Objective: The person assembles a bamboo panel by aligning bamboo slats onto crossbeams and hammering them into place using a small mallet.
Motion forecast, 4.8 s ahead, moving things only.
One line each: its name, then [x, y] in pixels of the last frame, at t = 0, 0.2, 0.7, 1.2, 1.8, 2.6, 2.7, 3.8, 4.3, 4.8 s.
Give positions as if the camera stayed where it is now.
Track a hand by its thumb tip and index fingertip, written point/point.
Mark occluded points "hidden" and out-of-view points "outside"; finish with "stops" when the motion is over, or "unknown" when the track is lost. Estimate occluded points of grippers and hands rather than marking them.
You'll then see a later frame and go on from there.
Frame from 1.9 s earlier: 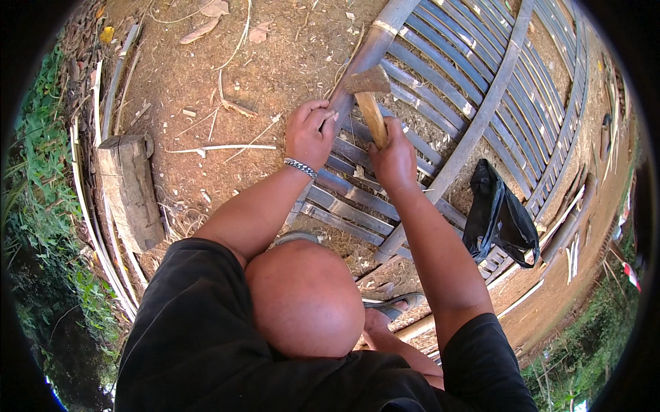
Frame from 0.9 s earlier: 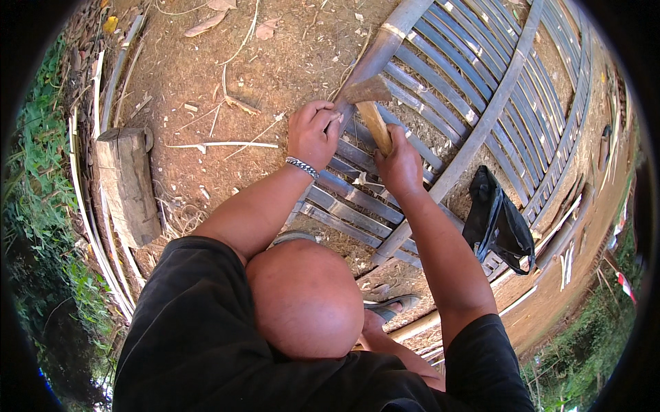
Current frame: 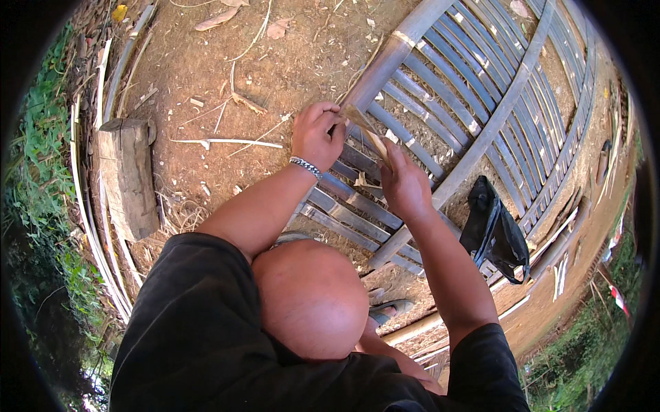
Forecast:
small wooden-handled hammer: [369, 134] [362, 130] [389, 144] [392, 145] [407, 138] [422, 142] [421, 141] [418, 139] stops
left hand: [342, 124]/[340, 121] [343, 122]/[341, 120] [338, 137]/[326, 113] [334, 152]/[330, 131] [342, 154]/[339, 128] [340, 155]/[338, 128] [340, 156]/[339, 128] [336, 162]/[355, 139] [350, 165]/[350, 140] [361, 190]/[372, 150]
right hand: [384, 165]/[384, 140] [381, 166]/[381, 140] [389, 174]/[398, 148] [390, 173]/[399, 147] [395, 165]/[405, 152] [410, 175]/[422, 164] [409, 175]/[422, 163] [409, 173]/[419, 162] stops

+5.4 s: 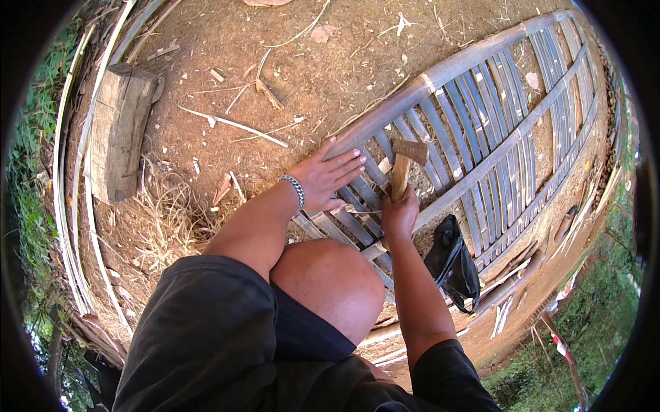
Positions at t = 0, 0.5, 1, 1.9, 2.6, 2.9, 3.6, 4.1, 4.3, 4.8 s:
small wooden-handled hammer: [402, 167] [402, 171] [377, 159] [396, 180] [372, 158] [371, 157] [388, 158] [374, 162] [390, 160] [368, 158]
right hand: [389, 197]/[398, 190] [389, 199]/[399, 189] [378, 186]/[387, 168] [381, 189]/[388, 173] [377, 185]/[384, 169] [380, 186]/[385, 170] [384, 184]/[391, 169] [385, 183]/[388, 173] [387, 178]/[392, 168] [383, 179]/[388, 173]

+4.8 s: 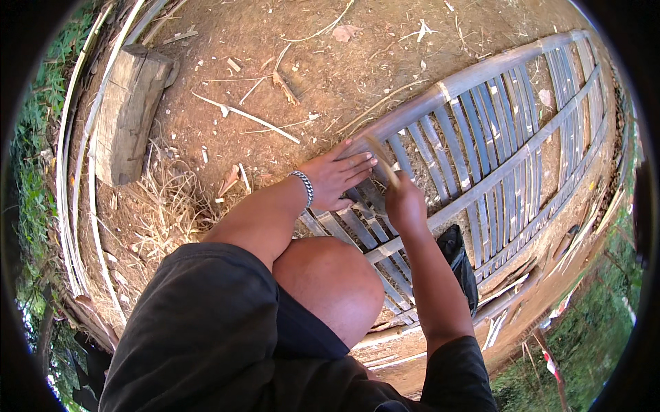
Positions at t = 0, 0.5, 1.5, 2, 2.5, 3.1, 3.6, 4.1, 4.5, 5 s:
small wooden-handled hammer: [379, 161] [392, 159] [389, 284] [392, 276] [394, 273] [388, 280] stops
small metal nail: hidden hidden hidden hidden hidden hidden hidden hidden [466, 282] [423, 241]
right hand: [391, 183]/[397, 178] [394, 185]/[398, 179] [392, 298]/[399, 291] [385, 288]/[402, 283] [385, 288]/[404, 279] [410, 309]/[420, 306] [446, 243]/[443, 238] [450, 254]/[450, 249] [464, 278]/[466, 277] [421, 238]/[422, 234]

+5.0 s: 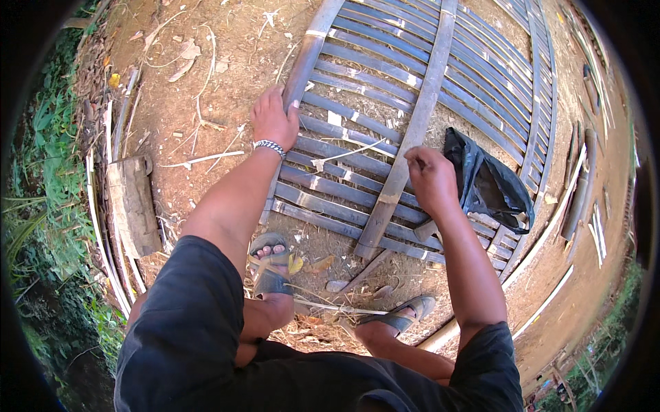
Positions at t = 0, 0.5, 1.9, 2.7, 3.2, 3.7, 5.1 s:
left hand: [295, 103]/[281, 86] [288, 105]/[272, 94] [302, 114]/[295, 110] [301, 114]/[294, 108] [299, 111]/[287, 104] [307, 118]/[289, 99] [315, 124]/[319, 106]
right hand: [414, 161]/[412, 157] [383, 141]/[388, 130] [390, 138]/[392, 126] [386, 136]/[386, 123] [387, 137]/[386, 123] [385, 136]/[386, 124] [382, 138]/[381, 127]

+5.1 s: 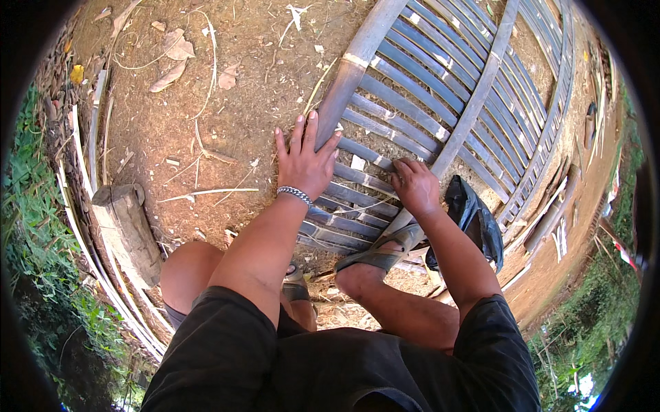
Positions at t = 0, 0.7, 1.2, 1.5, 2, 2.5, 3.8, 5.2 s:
small wooden-handled hammer: hidden hidden hidden hidden hidden hidden [420, 246] [361, 176]
small metal nail: hidden hidden hidden [352, 158] [330, 147] [325, 145] hidden [325, 135]
left hand: [332, 155]/[338, 135] [332, 155]/[336, 135] [314, 147]/[306, 133] [315, 147]/[306, 132] [321, 146]/[315, 129] [321, 147]/[315, 132] [320, 148]/[317, 147] [326, 137]/[323, 137]
right hand: [394, 175]/[395, 163] [394, 175]/[396, 163] [396, 168]/[399, 157] [354, 154]/[354, 153] [337, 152]/[333, 145] [343, 150]/[342, 144] [423, 261]/[432, 248] [369, 201]/[363, 171]

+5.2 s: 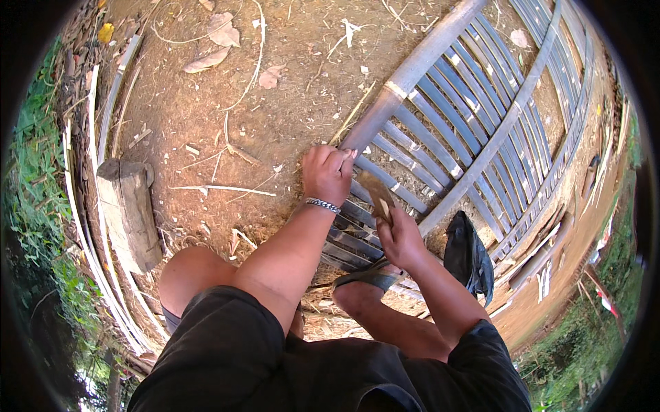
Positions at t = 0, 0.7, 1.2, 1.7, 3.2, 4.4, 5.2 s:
small wooden-handled hammer: [378, 200] [389, 189] [405, 170] [396, 109] [371, 187] [371, 170] [402, 193]
left hand: [352, 156]/[350, 156] [352, 156]/[349, 158] [339, 157]/[337, 142] [327, 156]/[319, 140] [336, 160]/[323, 143] stops
right hand: [382, 225]/[381, 195] [382, 199]/[385, 173] [397, 188]/[404, 168] [375, 130]/[405, 101] [386, 201]/[380, 173] [387, 193]/[386, 167] [391, 193]/[388, 170]

